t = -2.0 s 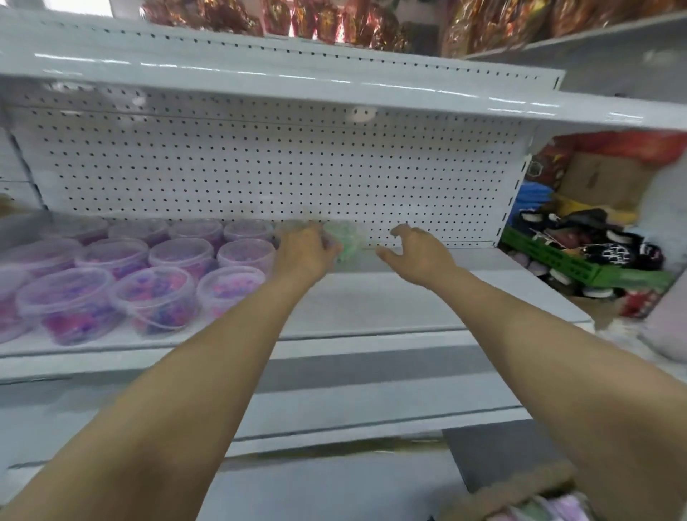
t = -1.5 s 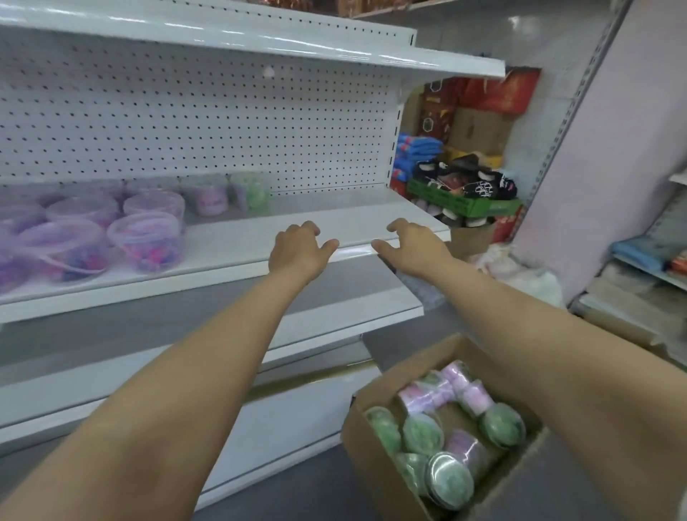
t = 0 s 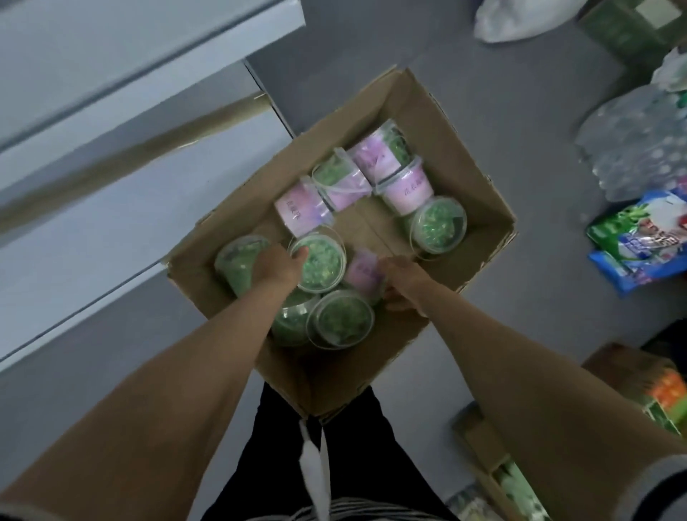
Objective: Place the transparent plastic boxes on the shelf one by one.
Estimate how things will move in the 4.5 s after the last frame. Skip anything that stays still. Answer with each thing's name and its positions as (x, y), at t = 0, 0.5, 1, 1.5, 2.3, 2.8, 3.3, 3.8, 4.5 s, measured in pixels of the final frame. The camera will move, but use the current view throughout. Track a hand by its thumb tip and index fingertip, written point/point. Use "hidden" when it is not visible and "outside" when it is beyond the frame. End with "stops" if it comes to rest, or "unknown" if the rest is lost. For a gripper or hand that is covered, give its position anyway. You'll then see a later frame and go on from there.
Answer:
clear tub with green contents and pink label: (319, 262) (324, 260) (309, 260) (225, 274) hidden hidden hidden hidden hidden
clear tub with green contents and pink label: (365, 274) (383, 265) (381, 261) (350, 240) hidden hidden hidden hidden hidden
left hand: (307, 246)/(287, 263) (309, 253)/(293, 265) (303, 259)/(288, 267) (195, 302)/(192, 304) unknown
right hand: (376, 260)/(379, 270) (389, 258)/(413, 257) (379, 261)/(402, 275) (366, 263)/(385, 268) unknown

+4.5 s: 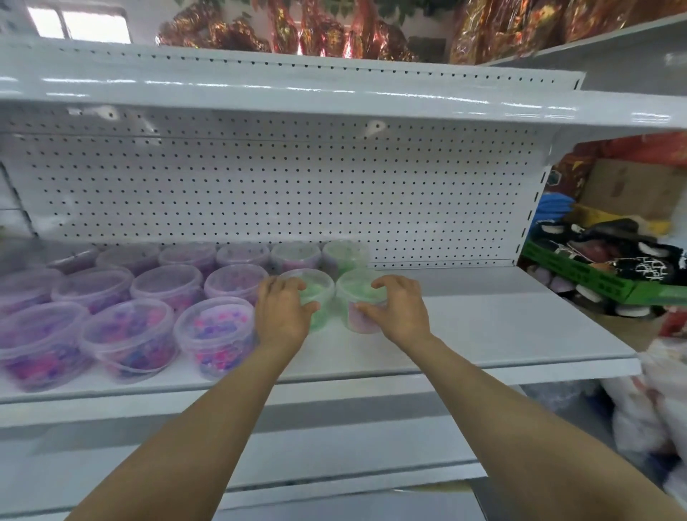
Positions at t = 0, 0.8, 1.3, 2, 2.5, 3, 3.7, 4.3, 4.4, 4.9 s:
clear tub with green contents and pink label: (308, 297) (309, 285) (297, 283) stops
clear tub with green contents and pink label: (362, 299) (355, 288) stops
left hand: (316, 302)/(301, 285) (325, 289)/(301, 271) (408, 351)/(366, 330) outside/(664, 520) outside outside outside outside outside outside
right hand: (357, 304)/(375, 285) (361, 290)/(381, 262) (479, 352)/(496, 318) outside outside outside outside outside outside outside

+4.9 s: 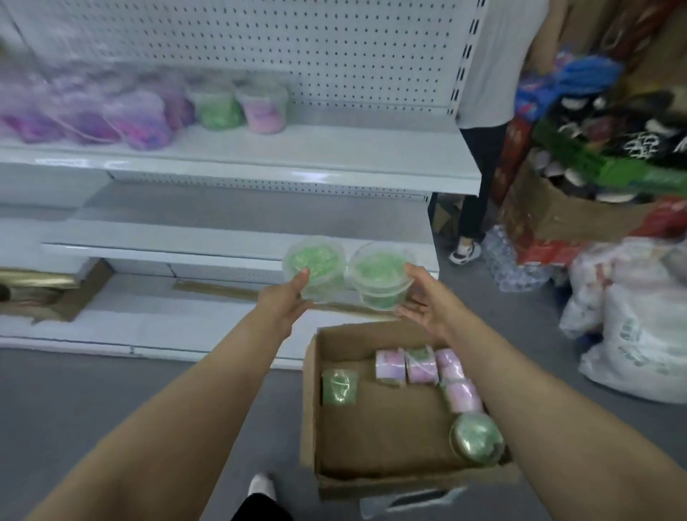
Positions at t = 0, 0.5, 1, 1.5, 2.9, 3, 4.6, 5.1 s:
clear tub with green contents and pink label: (316, 269) (209, 149) (209, 134) (212, 132) (198, 135) stops
clear tub with green contents and pink label: (381, 275) (269, 138) (254, 124) (261, 133) (251, 137) stops
left hand: (310, 268)/(304, 284) (179, 132)/(178, 160) (176, 108)/(176, 135) (191, 113)/(177, 109) (324, 113)/(310, 113) (352, 136)/(336, 134) (344, 363)/(334, 381) unknown
right hand: (403, 268)/(403, 278) (280, 125)/(284, 141) (253, 107)/(264, 127) (252, 113)/(269, 138) (357, 124)/(392, 114) (384, 144)/(416, 133) (391, 366)/(388, 376) (382, 377)/(385, 381)

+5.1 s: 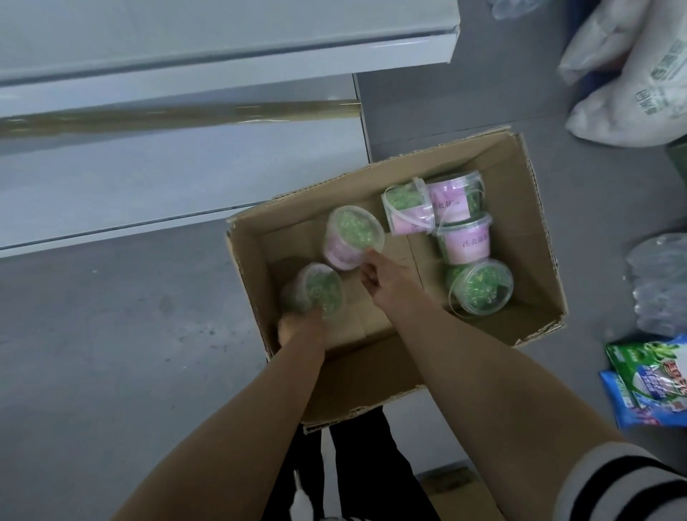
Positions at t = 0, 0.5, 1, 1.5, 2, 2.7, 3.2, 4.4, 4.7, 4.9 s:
clear tub with green contents and pink label: (312, 277) (326, 283) (317, 232) hidden hidden hidden hidden hidden hidden hidden
clear tub with green contents and pink label: (352, 237) (387, 267) (462, 260) hidden hidden hidden hidden hidden hidden hidden
right hand: (358, 255)/(364, 262) (395, 265)/(394, 273) (474, 229)/(457, 222) unknown

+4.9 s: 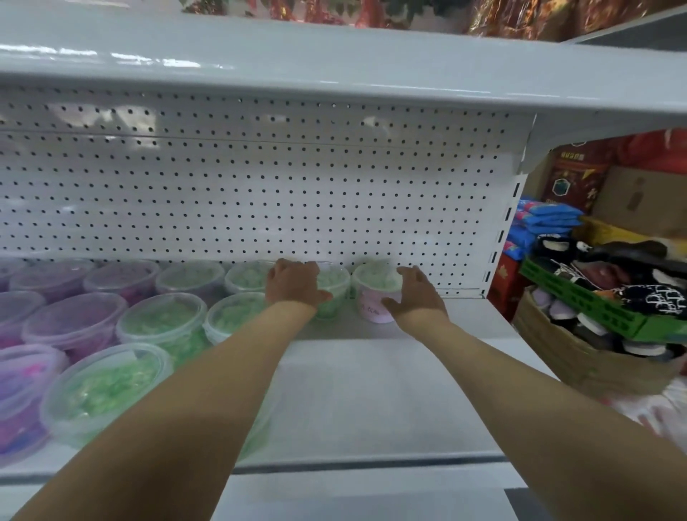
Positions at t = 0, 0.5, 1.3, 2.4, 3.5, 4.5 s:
clear tub with green contents and pink label: outside outside outside outside outside (351, 383)
clear tub with green contents and pink label: outside outside outside outside outside (520, 449)
left hand: (327, 291)/(313, 272) (477, 288)/(427, 264) outside outside outside (358, 391)/(347, 414)
right hand: (385, 298)/(400, 267) (527, 302)/(537, 273) outside outside outside (611, 477)/(568, 488)

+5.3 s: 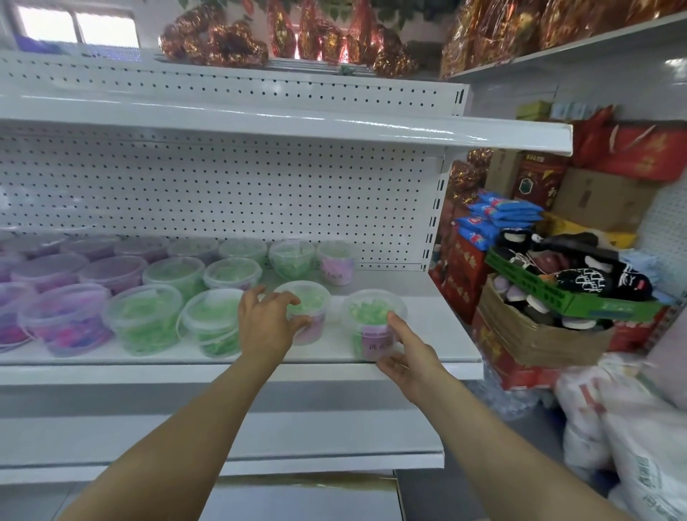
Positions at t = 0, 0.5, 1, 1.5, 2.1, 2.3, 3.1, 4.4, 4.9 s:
clear tub with green contents and pink label: (303, 310) (302, 310) (304, 308) (300, 289) (290, 278) (280, 279) (280, 279) hidden hidden
clear tub with green contents and pink label: (374, 323) (361, 321) (356, 317) (341, 290) (345, 286) (350, 289) (350, 289) hidden hidden
left hand: (311, 318)/(294, 302) (309, 317)/(292, 303) (306, 314)/(289, 295) (301, 287)/(285, 272) (324, 276)/(299, 266) (362, 270)/(329, 266) (529, 454)/(483, 443) outside outside
right hand: (386, 316)/(382, 336) (374, 305)/(384, 333) (351, 327)/(366, 310) (336, 293)/(350, 279) (357, 284)/(369, 265) (399, 276)/(410, 260) (576, 464)/(573, 449) outside outside

